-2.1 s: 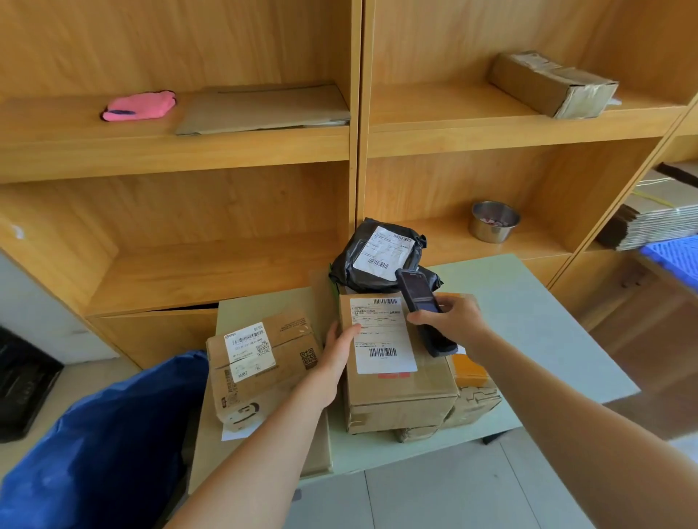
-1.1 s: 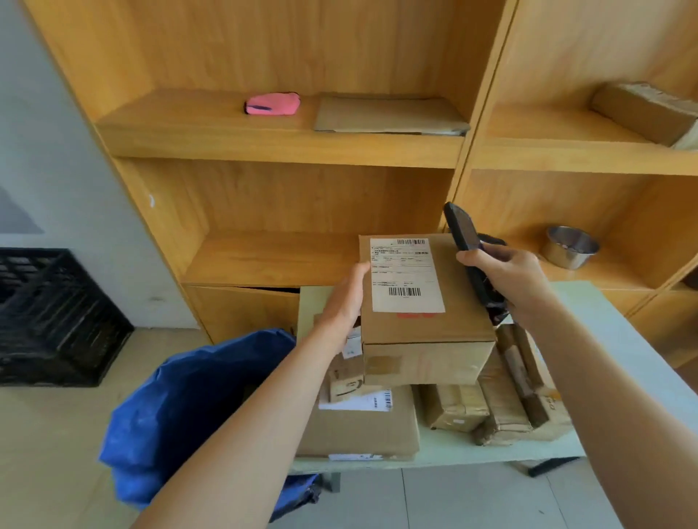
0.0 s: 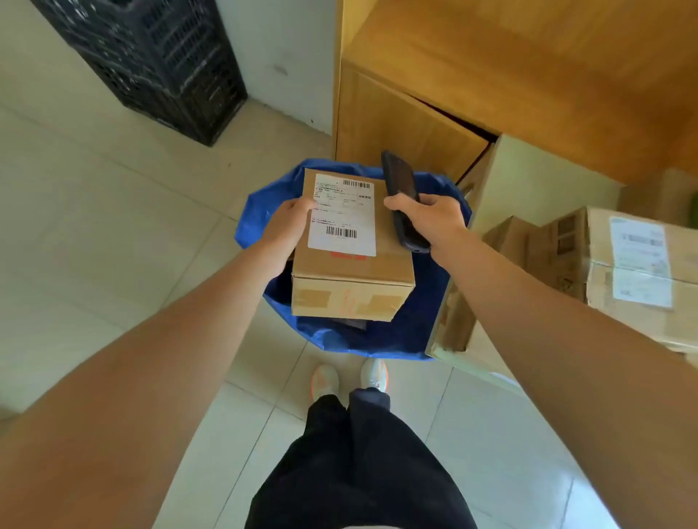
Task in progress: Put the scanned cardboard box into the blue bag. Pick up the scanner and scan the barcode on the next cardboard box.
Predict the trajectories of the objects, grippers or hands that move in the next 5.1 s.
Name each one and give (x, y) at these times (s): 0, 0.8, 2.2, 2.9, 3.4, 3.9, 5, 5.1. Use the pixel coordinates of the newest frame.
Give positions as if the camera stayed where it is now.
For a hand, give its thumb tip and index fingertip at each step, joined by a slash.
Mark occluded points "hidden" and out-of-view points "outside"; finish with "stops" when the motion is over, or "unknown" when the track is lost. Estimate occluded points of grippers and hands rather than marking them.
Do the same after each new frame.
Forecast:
black handheld barcode scanner: (405, 201) (390, 260) outside outside outside outside (590, 146) (533, 150)
tall cardboard box with red stamp: (351, 244) (355, 273) hidden (373, 276) stops
small cardboard box with QR code: (616, 273) (616, 273) (616, 273) (612, 295) (623, 292) (642, 299) (463, 197) (421, 202)
left hand: (314, 206)/(324, 213) (326, 236)/(311, 228) (691, 163)/(648, 167) (620, 262)/(575, 241) (667, 253)/(565, 246) (660, 251)/(606, 256) (416, 166)/(424, 169) (365, 171)/(374, 174)
right hand: (384, 196)/(398, 202) (376, 260)/(402, 260) outside outside outside outside (574, 146)/(563, 145) (523, 147)/(506, 147)

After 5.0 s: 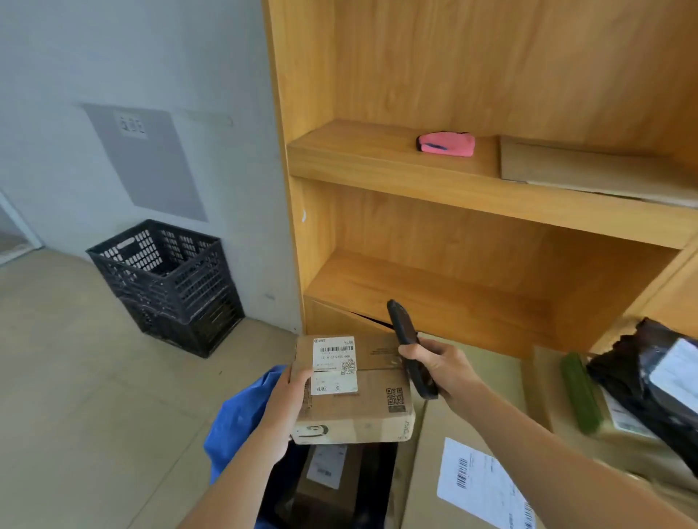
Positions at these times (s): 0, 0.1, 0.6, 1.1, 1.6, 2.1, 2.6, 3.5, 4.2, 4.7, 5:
black handheld barcode scanner: (411, 348) (380, 354) (342, 409) (341, 424) (340, 404) (436, 379) (582, 501) (594, 517) (555, 498) (491, 430) (385, 399)
small cardboard box with QR code: (352, 387) (327, 395) (304, 461) (316, 476) (343, 417) stops
wide flat cardboard box: (474, 474) (474, 474) (474, 474) (474, 474) (474, 474) (474, 474) (474, 474) (480, 498) (477, 491) (424, 443) (336, 418)
left hand: (312, 371)/(319, 372) (282, 378)/(290, 378) (267, 430)/(275, 429) (275, 436)/(262, 439) (292, 389)/(284, 389) (376, 350)/(366, 337) (487, 421)/(465, 422) (451, 445)/(444, 457) (437, 460)/(424, 449) (372, 413)/(373, 415) (286, 391)/(287, 390)
right hand: (396, 350)/(403, 348) (363, 355)/(374, 351) (329, 408)/(339, 407) (327, 422)/(351, 420) (324, 403)/(347, 399) (421, 393)/(442, 388) outside/(612, 506) outside/(610, 527) (533, 487)/(557, 493) (470, 420)/(486, 429) (370, 396)/(387, 393)

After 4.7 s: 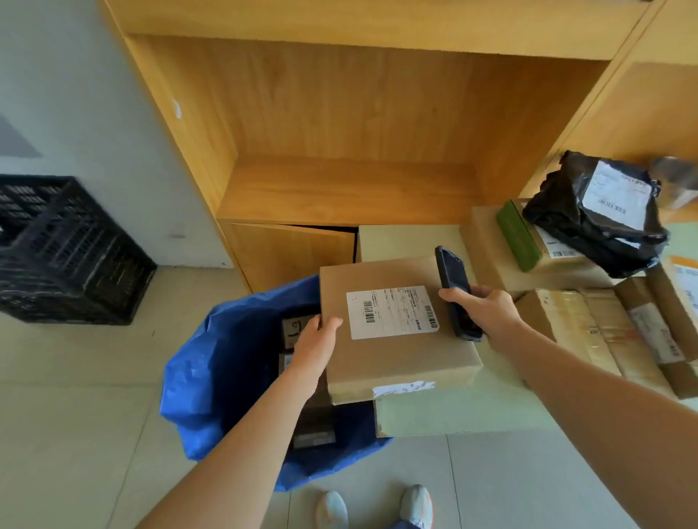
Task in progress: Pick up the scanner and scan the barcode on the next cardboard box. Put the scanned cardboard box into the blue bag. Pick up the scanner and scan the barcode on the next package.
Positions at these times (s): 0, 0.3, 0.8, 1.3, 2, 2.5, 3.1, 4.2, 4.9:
black handheld barcode scanner: (458, 292) (350, 298) (310, 349) (317, 358) (320, 326) (459, 264) outside outside (684, 204)
wide flat cardboard box: (395, 325) (306, 332) (284, 384) (296, 391) (314, 352) stops
squarish black plastic package: (611, 196) (611, 196) (611, 196) (611, 196) (611, 196) (611, 196) (611, 196) (588, 204) (589, 222)
left hand: (339, 316)/(339, 317) (234, 326)/(234, 324) (218, 376)/(218, 385) (244, 380)/(245, 381) (252, 334)/(239, 321) (412, 252)/(400, 231) (666, 216)/(633, 196) (614, 159)/(571, 184) (637, 173)/(604, 191)
right hand: (439, 289)/(451, 293) (333, 300)/(350, 291) (293, 354)/(305, 348) (304, 361)/(313, 358) (304, 332)/(319, 322) (446, 274)/(463, 244) outside outside (676, 194)/(659, 211)

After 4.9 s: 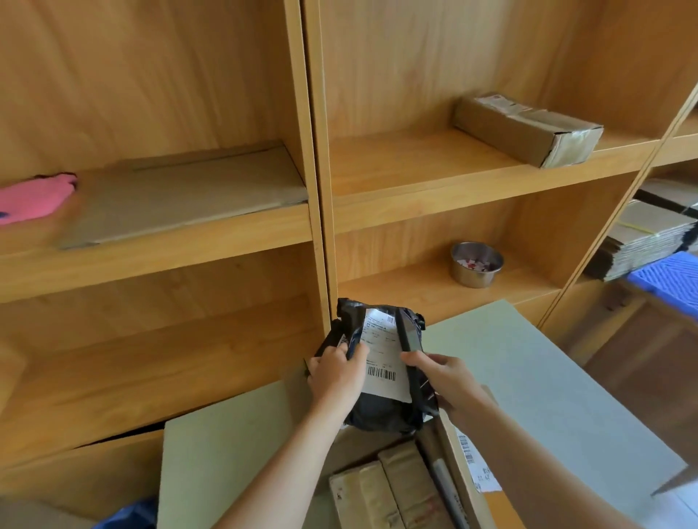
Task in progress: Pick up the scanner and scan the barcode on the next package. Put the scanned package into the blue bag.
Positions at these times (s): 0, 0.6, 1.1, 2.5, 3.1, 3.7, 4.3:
black handheld barcode scanner: (416, 360) (298, 379) outside outside (99, 528) (282, 400) (433, 367)
squarish black plastic package: (378, 365) (274, 390) outside outside outside hidden hidden
long black plastic package: (387, 386) (387, 386) (387, 386) (387, 386) (387, 386) (387, 386) (368, 375)
left hand: (364, 342)/(359, 351) (236, 386)/(245, 414) outside outside outside (213, 388)/(209, 372) (354, 364)/(348, 377)
right hand: (402, 355)/(403, 367) (283, 378)/(288, 383) outside outside outside/(101, 526) (263, 419)/(288, 397) (438, 397)/(458, 365)

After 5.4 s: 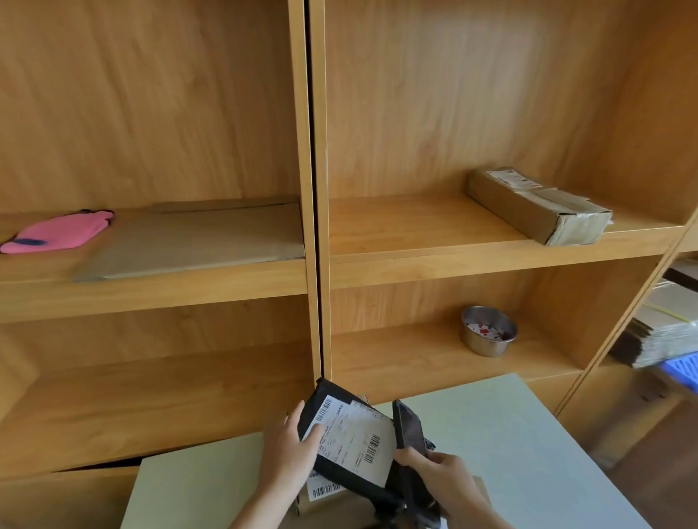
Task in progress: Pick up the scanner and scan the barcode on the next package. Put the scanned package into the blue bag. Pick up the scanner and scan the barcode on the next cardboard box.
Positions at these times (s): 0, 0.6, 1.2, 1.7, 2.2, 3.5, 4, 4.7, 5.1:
black handheld barcode scanner: (414, 458) (395, 453) (277, 475) outside outside outside (295, 455) (386, 434) (395, 430)
long black plastic package: (358, 445) (333, 453) (223, 497) outside outside outside stops
small green-sided cardboard box: (324, 491) (324, 491) (324, 491) (324, 491) (324, 491) (324, 491) (324, 491) (331, 449) (331, 449)
left hand: (324, 419)/(302, 399) (276, 446)/(281, 461) outside outside outside outside/(14, 517) (238, 428)/(229, 412) (309, 421)/(286, 414) (307, 425)/(283, 423)
right hand: (393, 460)/(401, 474) (375, 462)/(386, 460) (252, 493)/(272, 475) outside outside outside/(122, 518) (280, 482)/(298, 441) (401, 460)/(399, 415) (410, 457)/(409, 417)

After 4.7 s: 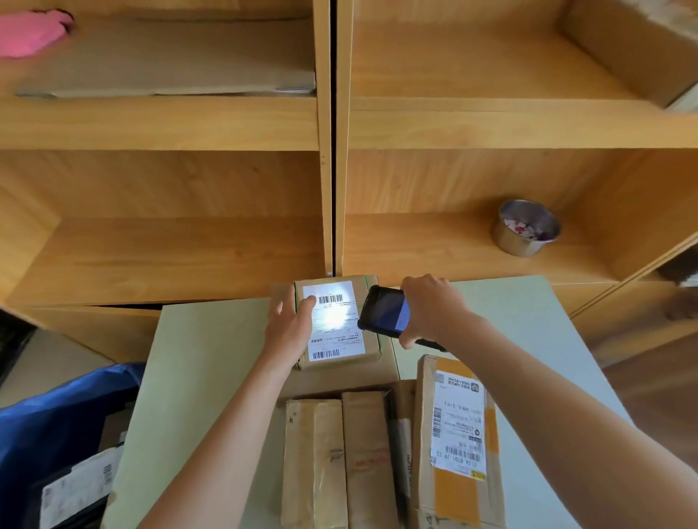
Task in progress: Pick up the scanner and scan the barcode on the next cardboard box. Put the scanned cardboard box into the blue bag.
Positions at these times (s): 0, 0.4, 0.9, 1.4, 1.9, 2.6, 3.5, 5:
black handheld barcode scanner: (393, 315) (402, 314) (375, 353) (387, 318) (373, 322) (158, 368) (50, 464) (177, 325)
small green-sided cardboard box: (336, 321) (337, 320) (337, 320) (336, 319) (332, 323) (103, 384) (0, 494) outside
left hand: (312, 294)/(292, 284) (311, 297)/(288, 292) (301, 303)/(290, 301) (301, 305)/(297, 307) (296, 317)/(290, 312) (59, 387)/(83, 383) outside (92, 314)/(103, 301)
right hand: (405, 341)/(410, 300) (414, 340)/(420, 303) (402, 372)/(397, 333) (376, 335)/(390, 316) (354, 325)/(371, 320) (130, 382)/(158, 367) (20, 485)/(50, 474) (153, 333)/(181, 324)

